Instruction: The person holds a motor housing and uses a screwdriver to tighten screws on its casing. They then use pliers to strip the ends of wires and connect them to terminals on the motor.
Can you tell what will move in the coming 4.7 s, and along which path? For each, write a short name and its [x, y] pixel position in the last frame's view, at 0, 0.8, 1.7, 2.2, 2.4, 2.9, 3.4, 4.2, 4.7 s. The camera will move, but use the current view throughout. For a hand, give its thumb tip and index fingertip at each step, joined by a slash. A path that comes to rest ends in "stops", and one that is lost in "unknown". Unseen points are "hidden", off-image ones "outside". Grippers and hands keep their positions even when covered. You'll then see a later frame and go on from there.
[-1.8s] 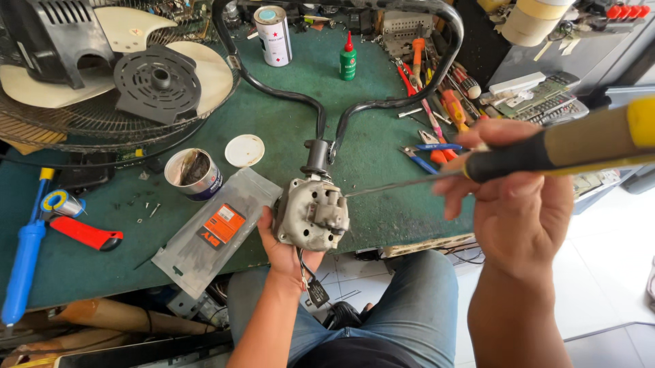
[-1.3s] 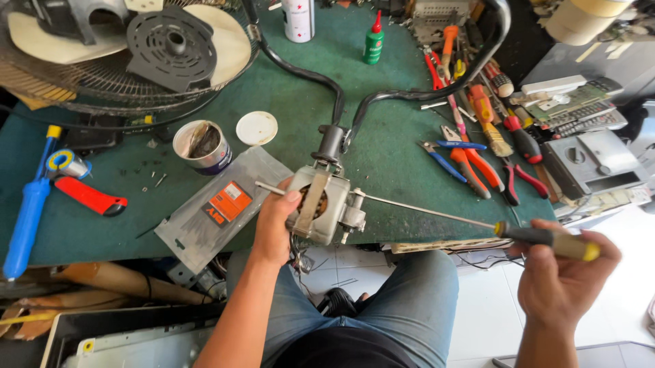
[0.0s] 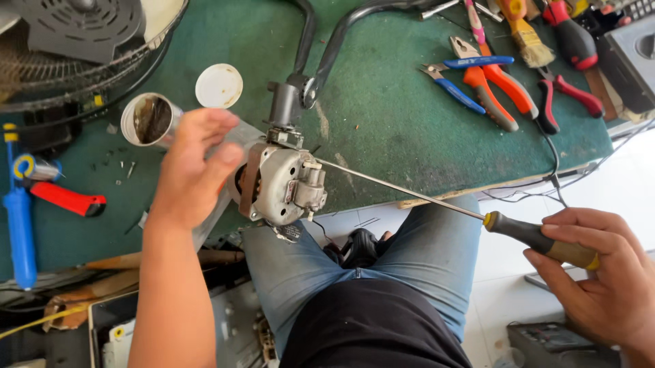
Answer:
gray fan motor with black tubular bracket: [276, 184] [270, 175] [262, 179] [259, 179] [257, 176] [262, 179] [267, 177] [303, 161] [304, 162]
long black and yellow screwdriver: [481, 218] [454, 236] [474, 203] [496, 190] [518, 210] [504, 224] [535, 197] [459, 230] [458, 217]
left hand: [235, 149]/[227, 118] [245, 147]/[273, 115] [241, 144]/[269, 112] [239, 147]/[274, 113] [231, 147]/[272, 111] [238, 145]/[274, 111] [251, 140]/[274, 111] [285, 126]/[302, 103] [286, 125]/[302, 101]
right hand: [530, 253]/[556, 225] [517, 306]/[551, 233] [528, 285]/[548, 242] [512, 236]/[536, 259] [543, 250]/[540, 251] [529, 268]/[529, 220] [571, 253]/[581, 225] [515, 254]/[526, 237] [516, 233]/[522, 218]

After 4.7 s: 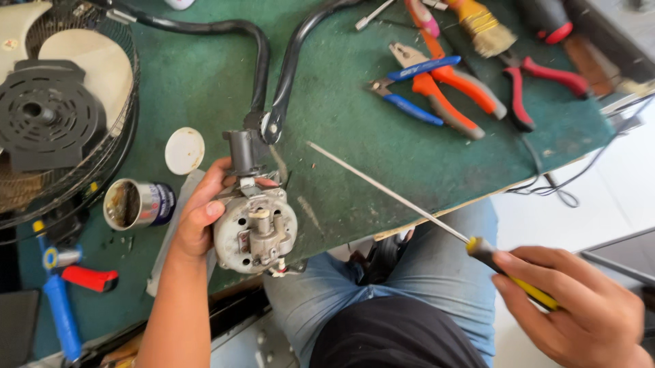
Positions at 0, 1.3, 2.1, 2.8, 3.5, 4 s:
gray fan motor with black tubular bracket: [255, 231] [259, 227] [259, 227] [258, 227] [245, 227] [239, 227]
long black and yellow screwdriver: [455, 235] [385, 129] stops
red and cream handled screwdriver: hidden [448, 131] [336, 208] [311, 198] [294, 194] [300, 195]
left hand: [221, 206]/[247, 165] [222, 202]/[244, 161] [223, 205]/[246, 162] [223, 207]/[245, 165] [207, 202]/[241, 163] [203, 203]/[237, 163]
right hand: [496, 273]/[499, 256] [444, 179]/[465, 140] [349, 230]/[340, 204] [331, 224]/[310, 195] [305, 213]/[299, 193] [304, 207]/[317, 193]

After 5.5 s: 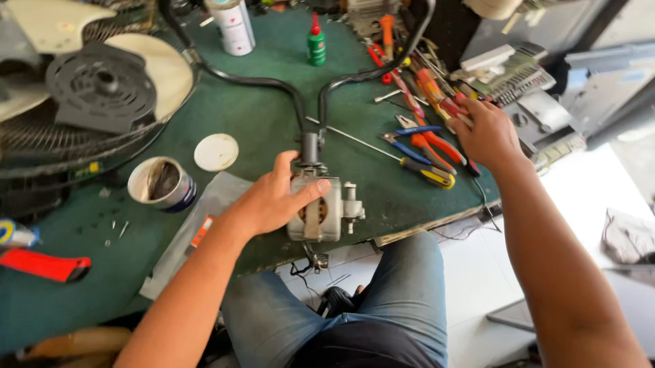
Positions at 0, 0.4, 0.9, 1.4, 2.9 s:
red and cream handled screwdriver: [456, 111] [451, 136] stops
left hand: [323, 191]/[296, 160] [266, 212]/[261, 215] [266, 213]/[268, 207] [269, 212]/[268, 206] [263, 221]/[274, 207]
right hand: [452, 124]/[461, 104] [397, 189]/[399, 178] [382, 194]/[382, 185] [382, 195]/[382, 187] [389, 186]/[389, 182]

